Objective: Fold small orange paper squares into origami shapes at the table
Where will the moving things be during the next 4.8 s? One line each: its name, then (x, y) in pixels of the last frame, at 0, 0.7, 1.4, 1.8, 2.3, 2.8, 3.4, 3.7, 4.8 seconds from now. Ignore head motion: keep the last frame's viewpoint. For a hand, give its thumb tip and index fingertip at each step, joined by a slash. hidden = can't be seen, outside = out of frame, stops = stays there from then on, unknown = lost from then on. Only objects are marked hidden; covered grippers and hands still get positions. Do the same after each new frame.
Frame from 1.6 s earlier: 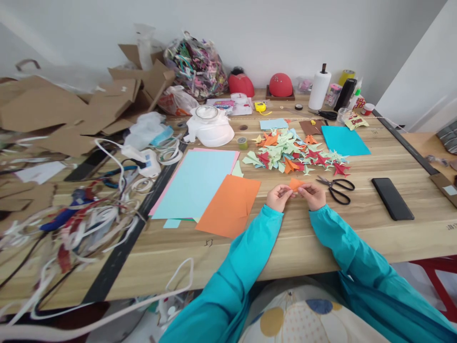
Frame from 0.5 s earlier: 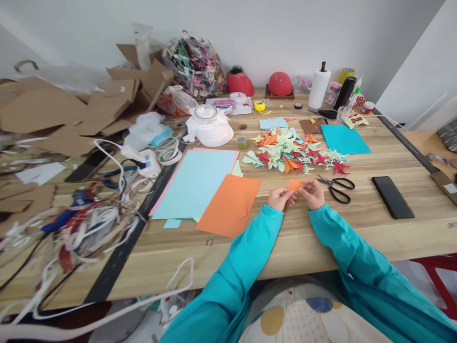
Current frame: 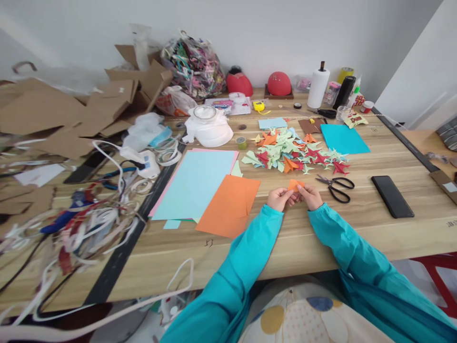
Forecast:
right hand: (297, 186)/(296, 193) (299, 185)/(298, 194) (300, 184)/(299, 192) (296, 189)/(297, 198) (295, 191)/(296, 197) (296, 191)/(298, 197) (302, 184)/(300, 202) stops

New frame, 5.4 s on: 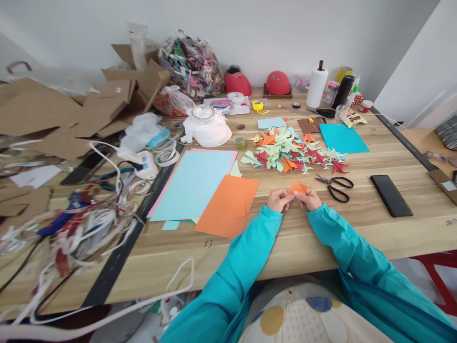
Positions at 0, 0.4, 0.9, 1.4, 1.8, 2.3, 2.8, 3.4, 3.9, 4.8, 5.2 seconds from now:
small orange origami paper: (298, 189) (294, 190) (293, 193) (294, 191) (290, 190) (292, 191) (293, 195) (293, 192) (295, 185) (293, 192) (290, 194)
left hand: (297, 194)/(287, 201) (292, 191)/(293, 201) (298, 199)/(295, 206) (298, 196)/(290, 206) (295, 194)/(285, 204) (297, 196)/(288, 206) (299, 201)/(290, 209) (287, 187)/(281, 200) (291, 188)/(287, 191) stops
right hand: (294, 191)/(300, 202) (296, 188)/(302, 202) (293, 194)/(299, 206) (294, 194)/(303, 202) (298, 189)/(306, 203) (295, 191)/(303, 205) (296, 192)/(300, 204) (291, 195)/(294, 204) (296, 187)/(296, 197) (294, 191)/(293, 187) (293, 194)/(288, 188)

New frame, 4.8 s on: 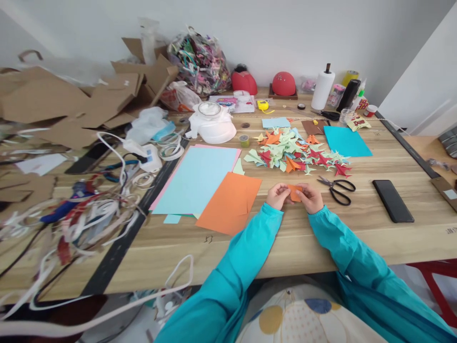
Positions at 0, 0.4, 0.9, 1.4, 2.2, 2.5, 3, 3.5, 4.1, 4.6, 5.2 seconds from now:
small orange origami paper: (295, 192) (292, 195) (293, 195) (291, 196) (290, 195) (290, 197) (291, 199) (291, 199) (291, 200) (291, 198) (292, 202)
left hand: (294, 189)/(289, 188) (292, 188)/(288, 188) (291, 188)/(289, 189) (287, 187)/(286, 188) (290, 187)/(288, 185) (292, 188)/(290, 186) (293, 189)/(292, 189) (293, 190)/(292, 190) (295, 190)/(291, 196) (287, 183)/(292, 192) (297, 193)/(291, 198)
right hand: (296, 192)/(295, 187) (295, 194)/(290, 188) (296, 192)/(292, 187) (295, 196)/(289, 191) (296, 192)/(290, 191) (291, 197)/(292, 198) (292, 196)/(292, 198) (292, 196)/(292, 198) (292, 198)/(294, 200) stops

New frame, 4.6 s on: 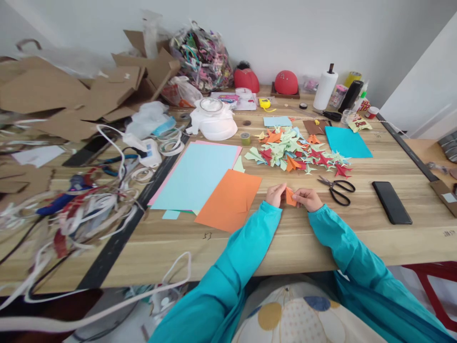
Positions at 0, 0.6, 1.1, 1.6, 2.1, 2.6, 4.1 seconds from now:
small orange origami paper: (291, 197) (291, 201) (291, 199) (291, 198) (295, 192) (298, 199) (301, 201)
left hand: (287, 182)/(292, 191) (297, 192)/(290, 197) (292, 186)/(291, 196) (293, 188)/(289, 193) (294, 192)/(293, 191) (296, 196)/(294, 197) (297, 197)/(296, 198)

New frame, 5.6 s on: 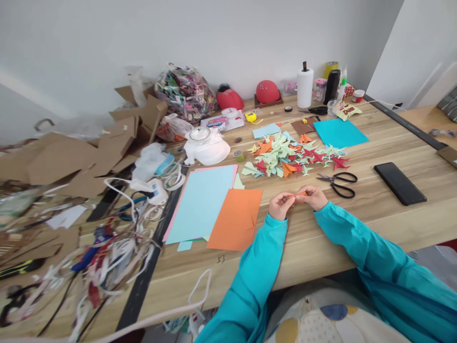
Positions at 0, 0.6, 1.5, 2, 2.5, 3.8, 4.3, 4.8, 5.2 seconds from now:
left hand: (296, 197)/(294, 197) (296, 197)/(296, 199) (295, 196)/(294, 200) (291, 193)/(290, 199) (303, 201)/(301, 204) (299, 198)/(299, 204) (302, 200)/(301, 205) (294, 194)/(293, 197) (291, 193)/(290, 194)

